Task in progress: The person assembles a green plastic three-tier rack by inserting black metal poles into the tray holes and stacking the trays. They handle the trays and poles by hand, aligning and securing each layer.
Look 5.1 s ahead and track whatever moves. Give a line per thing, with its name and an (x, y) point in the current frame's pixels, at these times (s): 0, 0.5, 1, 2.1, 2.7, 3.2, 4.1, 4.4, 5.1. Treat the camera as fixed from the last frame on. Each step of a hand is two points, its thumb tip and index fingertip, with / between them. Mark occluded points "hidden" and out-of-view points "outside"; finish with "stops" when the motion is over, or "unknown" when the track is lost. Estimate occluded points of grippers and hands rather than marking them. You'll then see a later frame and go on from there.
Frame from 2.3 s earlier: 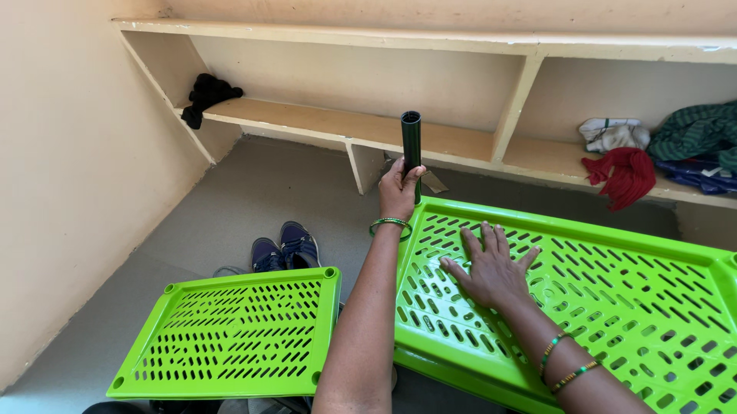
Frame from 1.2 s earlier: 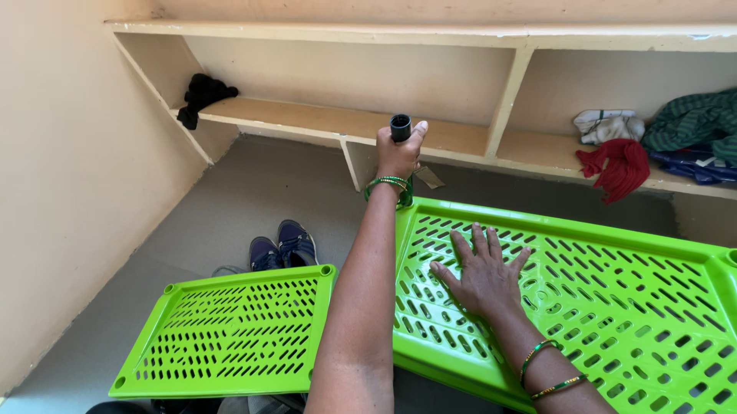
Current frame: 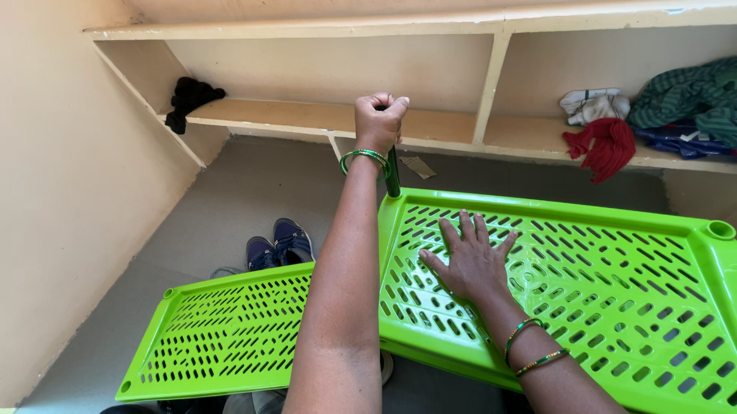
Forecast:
left hand: (406, 100)/(392, 121) (389, 100)/(391, 121) (411, 98)/(402, 107) (414, 95)/(399, 107) (413, 92)/(396, 118) (394, 78)/(389, 109) (378, 78)/(382, 124) (399, 80)/(395, 104) (368, 91)/(376, 124)

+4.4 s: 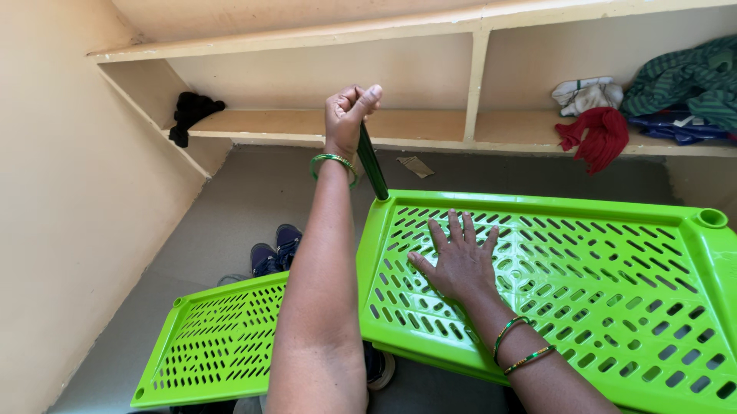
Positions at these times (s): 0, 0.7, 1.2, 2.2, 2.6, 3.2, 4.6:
black pole: (367, 154) (370, 162) (370, 161) (286, 196) (183, 329) (228, 397) (291, 377)
left hand: (376, 85)/(374, 108) (349, 96)/(358, 128) (386, 97)/(372, 120) (243, 168)/(220, 142) (99, 342)/(87, 327) (175, 409)/(172, 397) (259, 386)/(247, 386)
right hand: (411, 256)/(434, 220) (411, 255)/(434, 221) (411, 254)/(434, 220) (420, 252)/(438, 219) (360, 263)/(376, 249) (275, 386)/(281, 369) (317, 375)/(330, 366)

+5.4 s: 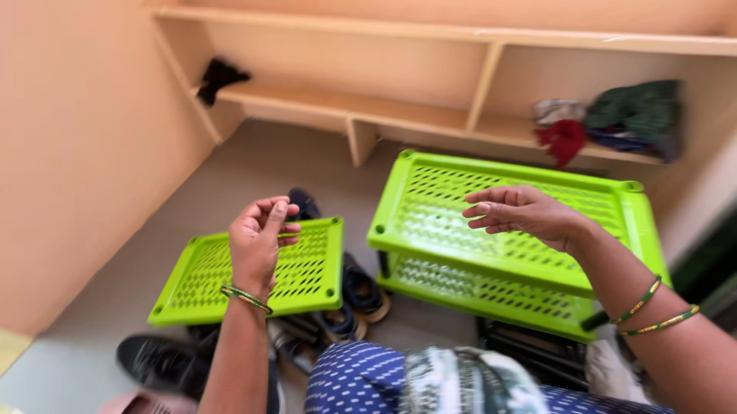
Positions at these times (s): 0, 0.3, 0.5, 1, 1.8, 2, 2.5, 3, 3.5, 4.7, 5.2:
black pole: (383, 263) (383, 263) (383, 263) (383, 263) (383, 263) (383, 263) (389, 245) (395, 245) (391, 243) hidden hidden
left hand: (284, 204)/(289, 202) (422, 159)/(426, 159) (473, 224)/(479, 230) (437, 241)/(445, 249) (377, 188)/(371, 196) (379, 199)/(373, 213) (379, 214)/(385, 213) (380, 217)/(389, 214) (378, 205)/(395, 210) (395, 225)/(398, 215) (390, 222)/(397, 214)
right hand: (486, 205)/(470, 203) (554, 205)/(544, 197) (505, 252)/(500, 237) (490, 264)/(476, 248) (438, 257)/(447, 215) (437, 275)/(437, 213) (435, 254)/(441, 208) (444, 257)/(437, 206) (450, 251)/(433, 204) (374, 238)/(381, 227) (383, 239)/(387, 225)

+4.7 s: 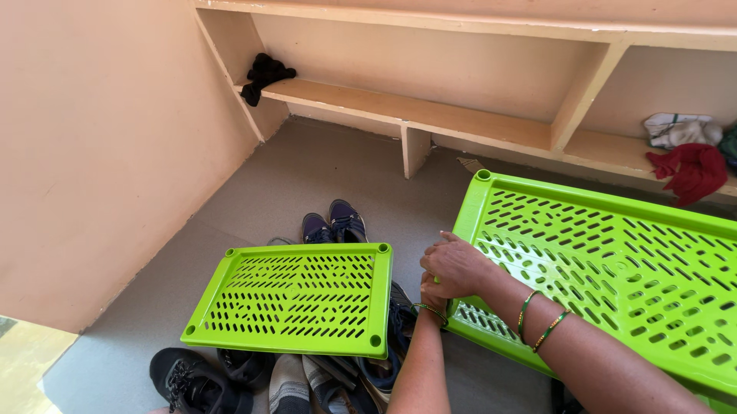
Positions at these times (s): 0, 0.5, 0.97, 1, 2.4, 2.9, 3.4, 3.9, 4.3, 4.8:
green perforated plastic tray: (616, 265) (608, 261) (609, 265) (608, 264) (639, 257) (692, 222) (704, 218) (713, 214) (714, 216) (726, 218)
black pole: hidden hidden hidden hidden (467, 285) (517, 278) (537, 278) (555, 259) (559, 254) (573, 254)
left hand: (450, 263)/(453, 250) (443, 258)/(452, 248) (451, 258)/(457, 250) (451, 258)/(457, 251) (437, 211)/(478, 231) (502, 219)/(527, 216) (531, 227)/(548, 229) (571, 224)/(561, 225) (579, 223)/(561, 219) (592, 227)/(573, 216)
right hand: (428, 289)/(437, 274) (438, 288)/(443, 269) (440, 283)/(442, 266) (439, 282)/(444, 265) (474, 321)/(493, 319) (584, 245)/(554, 242) (609, 235)/(584, 229) (631, 233)/(607, 224) (651, 234)/(621, 223) (666, 234)/(632, 224)

